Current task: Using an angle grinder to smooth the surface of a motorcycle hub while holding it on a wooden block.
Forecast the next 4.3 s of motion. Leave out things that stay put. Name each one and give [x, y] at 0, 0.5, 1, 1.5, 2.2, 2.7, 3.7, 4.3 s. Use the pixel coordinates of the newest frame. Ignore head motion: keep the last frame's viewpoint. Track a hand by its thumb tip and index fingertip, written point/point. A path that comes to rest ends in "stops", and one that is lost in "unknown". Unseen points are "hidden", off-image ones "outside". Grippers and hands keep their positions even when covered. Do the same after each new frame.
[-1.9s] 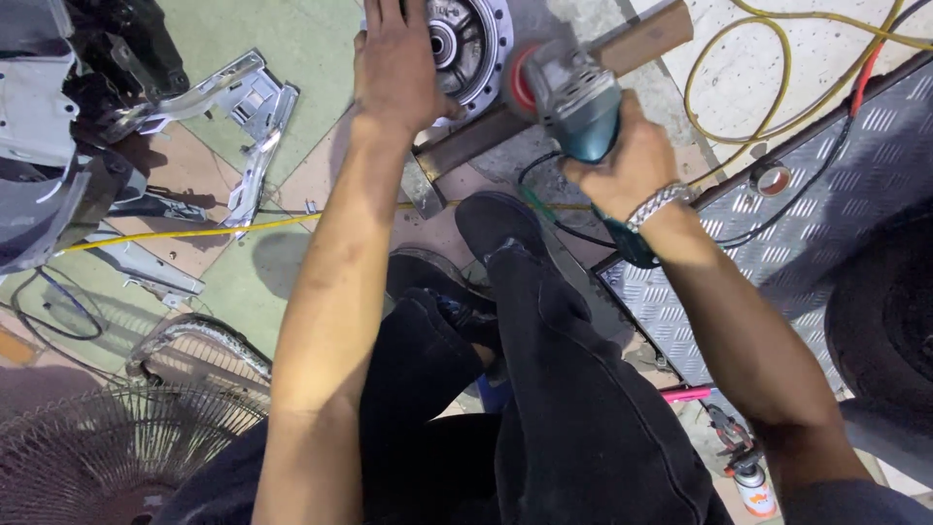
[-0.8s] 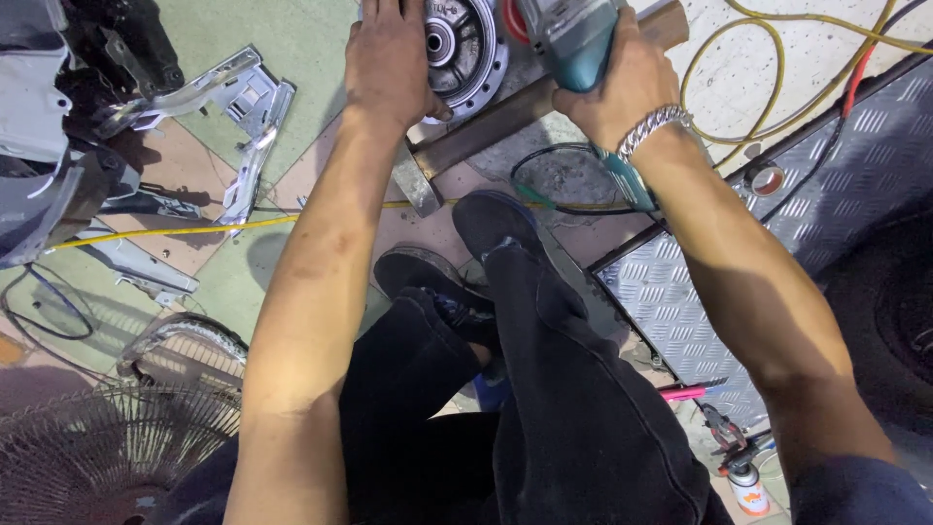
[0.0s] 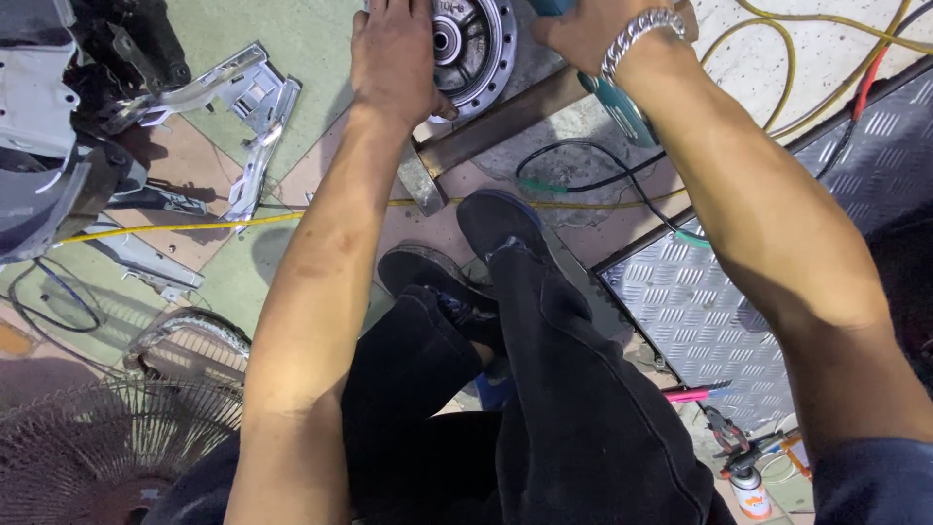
teal angle grinder with red disc: [561, 12] [637, 76] [592, 131] [595, 101] [591, 51] [570, 24] [580, 153] [661, 133]
silver motorcycle wheel hub: [443, 42] [452, 46] [457, 55] [453, 57] [454, 59] [455, 58] [457, 56] [471, 48]
left hand: [445, 107]/outside [468, 104]/outside [468, 113]/outside [466, 119]/outside [467, 120]/outside [465, 116]/outside [466, 113]/outside [352, 66]/[350, 44]
right hand: [544, 24]/[581, 7] [612, 105]/[656, 26] [574, 174]/[614, 120] [580, 145]/[620, 85] [576, 93]/[624, 20] [553, 48]/[586, 4] [555, 191]/[606, 128] [629, 174]/[682, 114]

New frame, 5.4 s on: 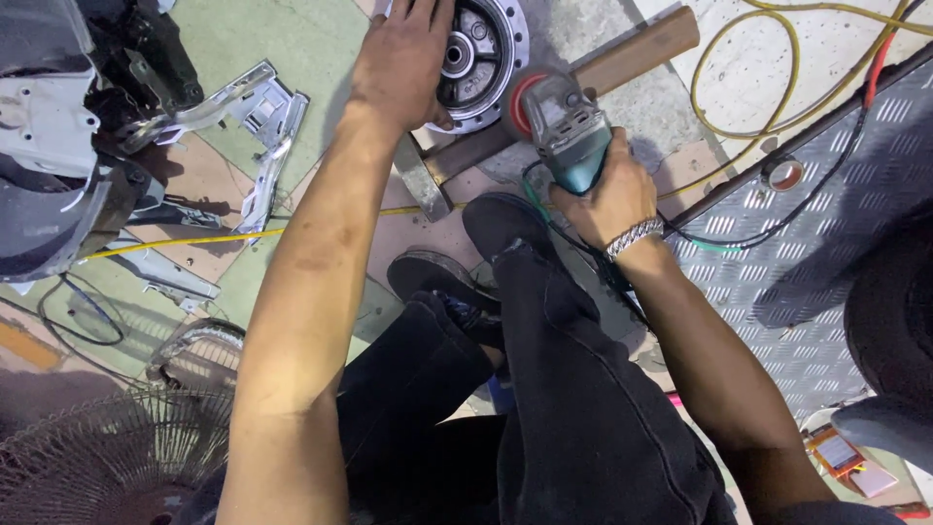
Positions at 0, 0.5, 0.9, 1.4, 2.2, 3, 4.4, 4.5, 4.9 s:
teal angle grinder with red disc: [577, 152] [579, 140] [581, 122] [585, 80] [622, 58] [581, 138] [574, 37] [568, 33] [615, 87]
left hand: [442, 117]/outside [444, 124]/outside [442, 123]/outside [441, 127]/outside [483, 111]/outside [456, 122]/outside [455, 128]/outside [457, 127]/outside [441, 133]/[406, 2]
right hand: [559, 191]/[607, 135] [562, 176]/[616, 120] [567, 157]/[608, 107] [565, 118]/[617, 57] [598, 95]/[638, 29] [566, 174]/[622, 115] [563, 75]/[595, 27] [556, 62]/[586, 15] [597, 131]/[653, 38]

